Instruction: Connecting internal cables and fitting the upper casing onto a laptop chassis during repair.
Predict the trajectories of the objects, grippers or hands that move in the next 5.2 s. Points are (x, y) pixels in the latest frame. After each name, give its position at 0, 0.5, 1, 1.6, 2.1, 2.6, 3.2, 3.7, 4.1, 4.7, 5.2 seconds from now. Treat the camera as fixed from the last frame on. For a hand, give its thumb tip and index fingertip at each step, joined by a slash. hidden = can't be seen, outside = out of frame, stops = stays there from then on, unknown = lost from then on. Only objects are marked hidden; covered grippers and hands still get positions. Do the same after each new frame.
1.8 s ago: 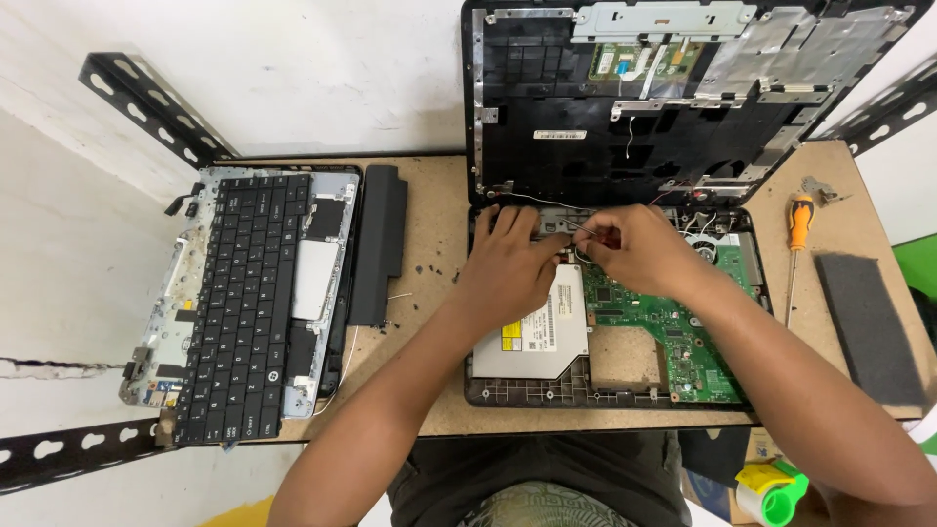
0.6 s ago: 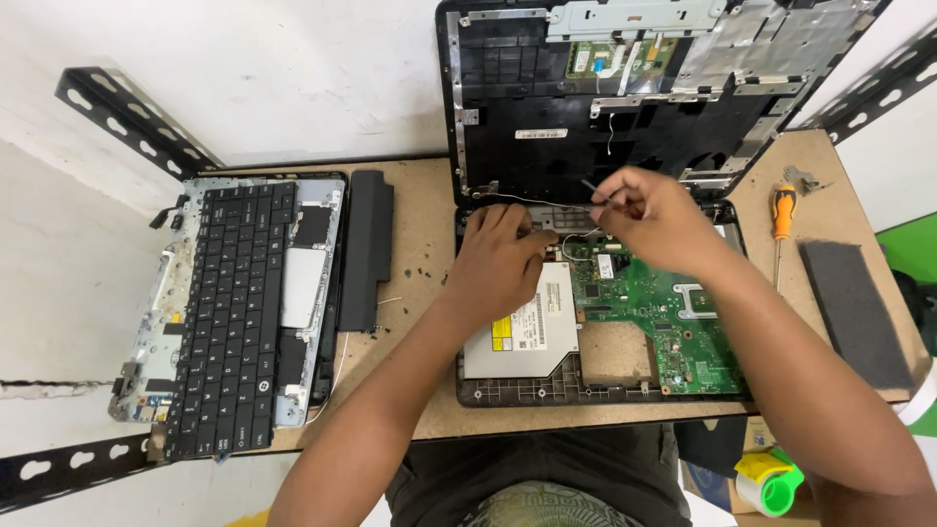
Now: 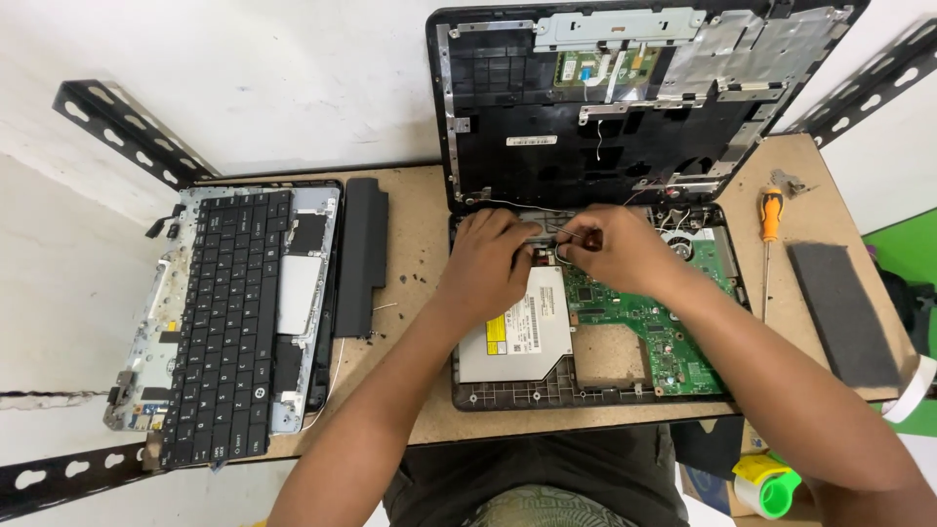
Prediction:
small red-handled screwdriver: (584, 240) (584, 237) (581, 234) (593, 217) (605, 227) (600, 235) (594, 240) (595, 231) (591, 230) (595, 227) (590, 245)
left hand: (526, 250)/(539, 236) (527, 253)/(541, 249) (529, 252)/(538, 245) (528, 257)/(549, 245) (530, 258)/(551, 242) (525, 253)/(541, 240) (525, 258)/(543, 247) (524, 254)/(544, 241) (525, 254)/(545, 239) (526, 260)/(556, 244) (530, 262)/(546, 255)
right hand: (567, 254)/(560, 247) (570, 255)/(562, 252) (572, 243)/(565, 240) (588, 239)/(577, 233) (590, 241)/(582, 236) (584, 253)/(578, 248) (576, 258)/(571, 253) (579, 252)/(569, 247) (576, 248)/(566, 244) (578, 248)/(566, 241) (570, 262)/(562, 255)

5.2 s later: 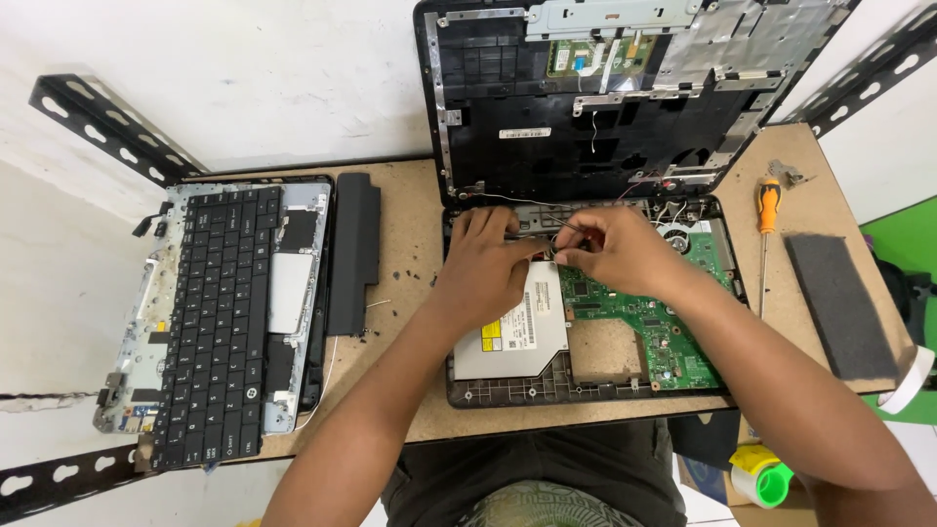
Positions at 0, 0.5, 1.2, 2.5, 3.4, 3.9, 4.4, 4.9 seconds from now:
small red-handled screwdriver: (586, 240) (583, 238) (581, 238) (591, 229) (594, 223) (589, 212) (600, 213) (619, 198)
left hand: (524, 258)/(541, 250) (515, 251)/(534, 245) (511, 254)/(531, 237) (525, 258)/(543, 245) (545, 271)/(552, 256) (572, 296)/(571, 255) (595, 330)/(578, 266) (595, 329)/(579, 266)
right hand: (565, 257)/(557, 250) (571, 255)/(563, 252) (566, 251)/(561, 252) (582, 252)/(572, 245) (576, 251)/(577, 242) (580, 247)/(572, 243) (578, 247)/(583, 241) (602, 222)/(598, 211)

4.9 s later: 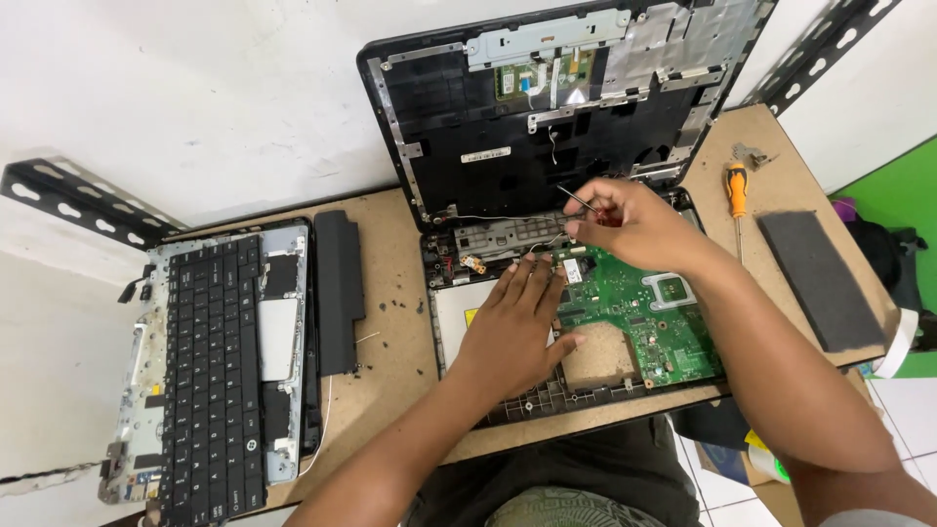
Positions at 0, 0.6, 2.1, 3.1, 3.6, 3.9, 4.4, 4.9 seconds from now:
small red-handled screwdriver: (587, 206) (579, 228) (654, 150) (617, 86) (620, 77) (627, 120) (593, 203) (656, 43)
right hand: (574, 231)/(569, 220) (566, 259)/(557, 247) (619, 162)/(608, 169) (589, 87)/(590, 20) (583, 87)/(588, 6) (593, 121)/(584, 87) (568, 232)/(578, 232) (617, 51)/outside

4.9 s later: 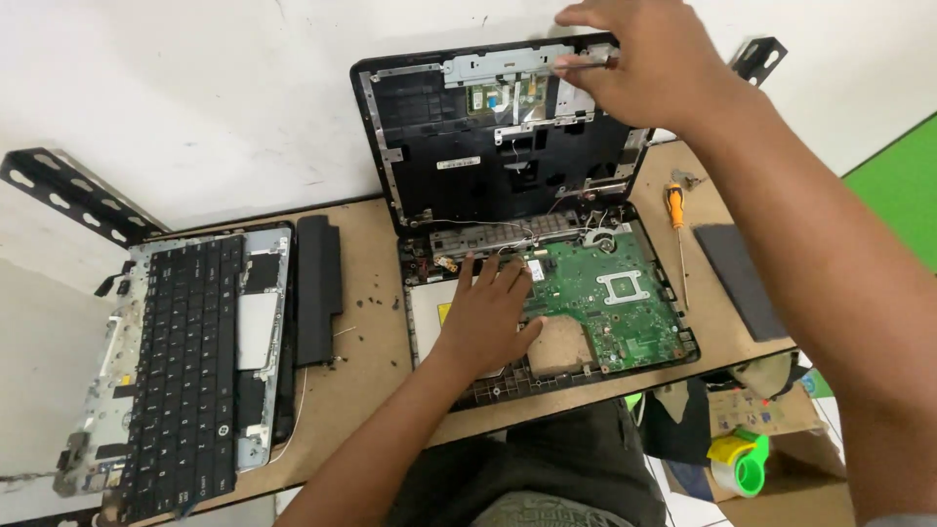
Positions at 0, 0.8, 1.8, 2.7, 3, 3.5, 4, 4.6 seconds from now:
black laptop upper casing: (514, 132) (505, 113) (509, 152) (518, 182) (514, 170) (512, 175) stops
small red-handled screwdriver: (593, 63) (572, 33) (564, 92) hidden hidden hidden hidden hidden
right hand: (563, 68)/(564, 16) (531, 37)/(545, 26) (527, 96)/(541, 79) (535, 192)/(554, 190) (538, 221)/(540, 209) (533, 228)/(540, 237) (533, 250)/(544, 263) (542, 251)/(546, 249)

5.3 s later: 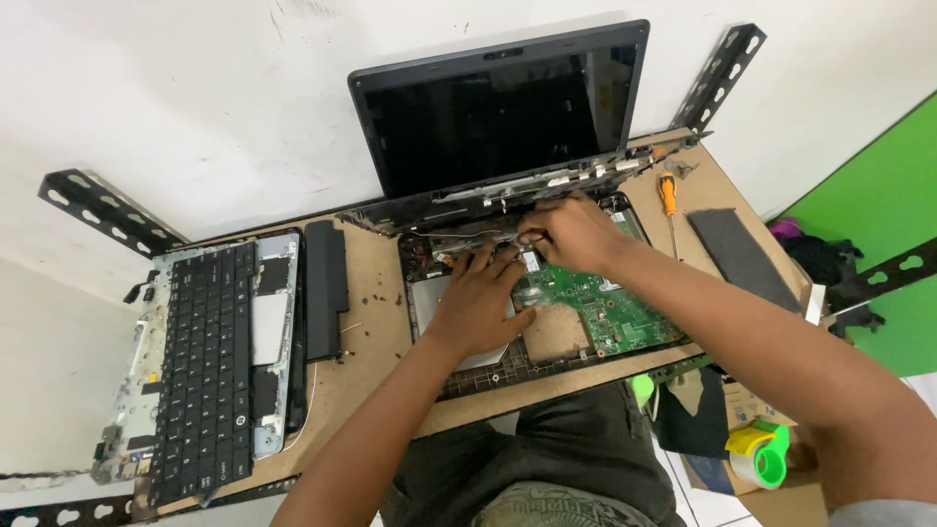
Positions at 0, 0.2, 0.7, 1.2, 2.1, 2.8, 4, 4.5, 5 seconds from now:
black laptop upper casing: (509, 196) (508, 191) (516, 201) (516, 201) (513, 201) (497, 156) (488, 122) stops
right hand: (534, 242)/(534, 242) (530, 242)/(535, 246) (529, 246)/(526, 244) (527, 249)/(531, 249) (525, 248)/(536, 245) (525, 217)/(547, 228) (523, 150)/(525, 152) unknown

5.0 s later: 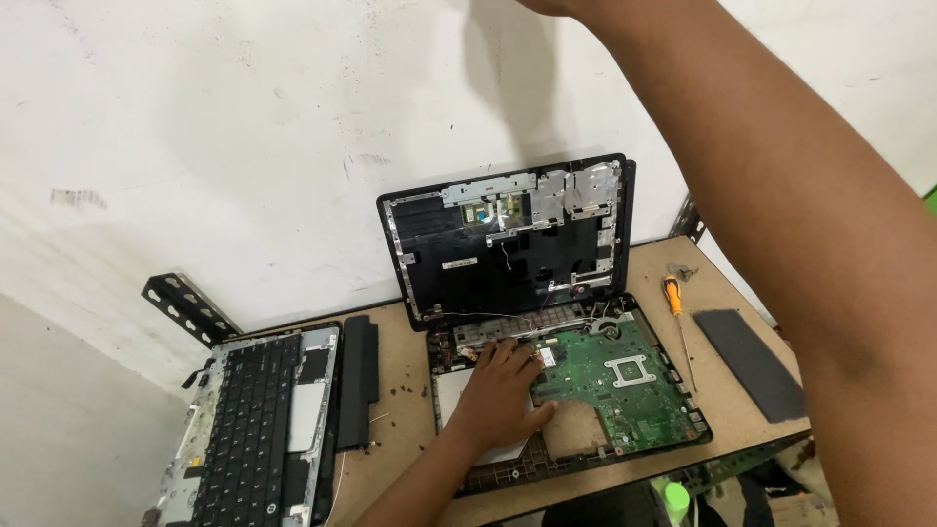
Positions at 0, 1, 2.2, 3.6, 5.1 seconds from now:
right hand: (494, 35)/outside (545, 324)/(532, 318) (539, 328)/(542, 328) (546, 338)/(551, 331) (541, 336)/(540, 337)

